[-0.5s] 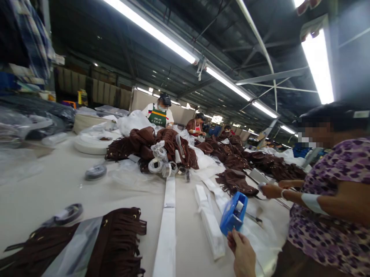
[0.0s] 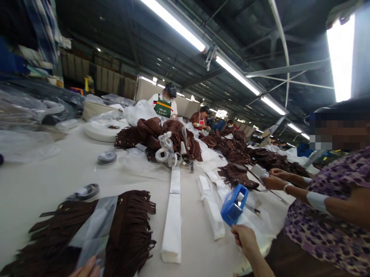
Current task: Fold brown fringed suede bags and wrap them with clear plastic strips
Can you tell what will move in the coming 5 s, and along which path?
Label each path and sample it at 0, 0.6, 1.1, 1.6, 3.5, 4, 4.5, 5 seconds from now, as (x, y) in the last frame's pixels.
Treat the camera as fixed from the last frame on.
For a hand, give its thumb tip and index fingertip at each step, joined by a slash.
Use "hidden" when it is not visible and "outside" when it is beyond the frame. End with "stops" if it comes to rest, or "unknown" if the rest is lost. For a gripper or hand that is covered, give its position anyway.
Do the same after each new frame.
clear plastic strip: (93, 229) (89, 241) (85, 234) (88, 244) hidden hidden (85, 241) (84, 234)
right hand: (230, 222)/(232, 228) (109, 247)/(115, 259) (93, 242)/(101, 247) (95, 238)/(99, 242) unknown

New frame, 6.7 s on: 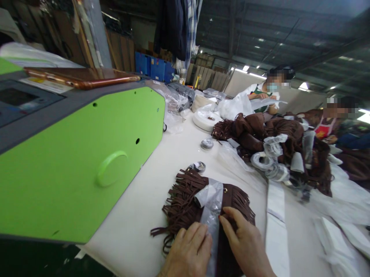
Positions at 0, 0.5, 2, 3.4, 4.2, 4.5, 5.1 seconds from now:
brown fringed suede bag: (207, 220) (211, 221) (212, 214) (207, 198) (205, 203) (210, 210) (202, 221)
clear plastic strip: (212, 209) (219, 226) (220, 212) (211, 198) stops
coiled strap in clear plastic: (198, 167) (198, 167) (198, 167) (206, 170) (198, 182) (189, 211) (188, 223)
left hand: (205, 243)/(211, 233) (199, 197)/(205, 196) (213, 210)/(212, 209) (202, 166)/(204, 167) (199, 196)/(207, 183) (194, 218)/(201, 208) (196, 232)/(198, 223)
right hand: (224, 217)/(221, 213) (218, 213)/(220, 211) (218, 216)/(222, 202) (206, 181)/(208, 181) (203, 194)/(208, 194) (209, 196)/(202, 193) (199, 211)/(192, 218)

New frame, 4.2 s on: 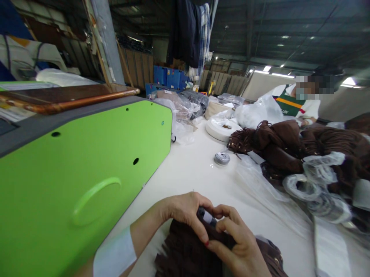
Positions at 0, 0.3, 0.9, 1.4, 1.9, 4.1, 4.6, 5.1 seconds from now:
brown fringed suede bag: (215, 255) (223, 269) outside outside outside outside outside outside
clear plastic strip: (222, 268) (222, 268) (222, 268) (222, 268) (222, 268) outside outside outside
coiled strap in clear plastic: (207, 218) (191, 265) outside outside hidden hidden hidden hidden
left hand: (207, 247)/(218, 222) outside/(208, 269) outside outside outside outside outside outside
right hand: (213, 241)/(219, 244) (221, 245)/(211, 237) (207, 265)/(197, 274) (208, 262)/(197, 270) (206, 264)/(204, 272) unknown

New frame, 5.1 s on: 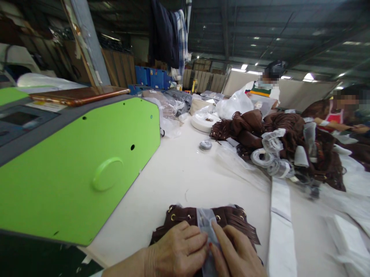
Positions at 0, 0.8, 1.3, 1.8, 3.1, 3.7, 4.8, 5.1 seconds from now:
brown fringed suede bag: (206, 239) (206, 240) (205, 260) (211, 266) (207, 238) (207, 234) (211, 230) (215, 234)
clear plastic strip: (207, 231) (207, 237) (212, 258) (216, 269) (206, 238) (209, 240) stops
left hand: (205, 256)/(205, 252) (203, 256)/(209, 253) (155, 264)/(160, 249) (184, 270)/(178, 243) (189, 222)/(194, 202) (187, 202)/(189, 203) (250, 201)/(252, 200) (263, 214)/(265, 216)

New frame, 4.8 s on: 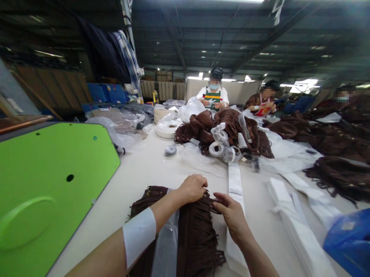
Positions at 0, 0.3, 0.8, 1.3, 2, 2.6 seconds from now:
brown fringed suede bag: (173, 233) (175, 235) (172, 241) (172, 240) (176, 239) (177, 235)
left hand: (205, 192)/(207, 190) (213, 199)/(217, 199) (205, 191)/(205, 196) (210, 206)/(212, 200) (205, 197)/(202, 200) (210, 201)/(211, 205)

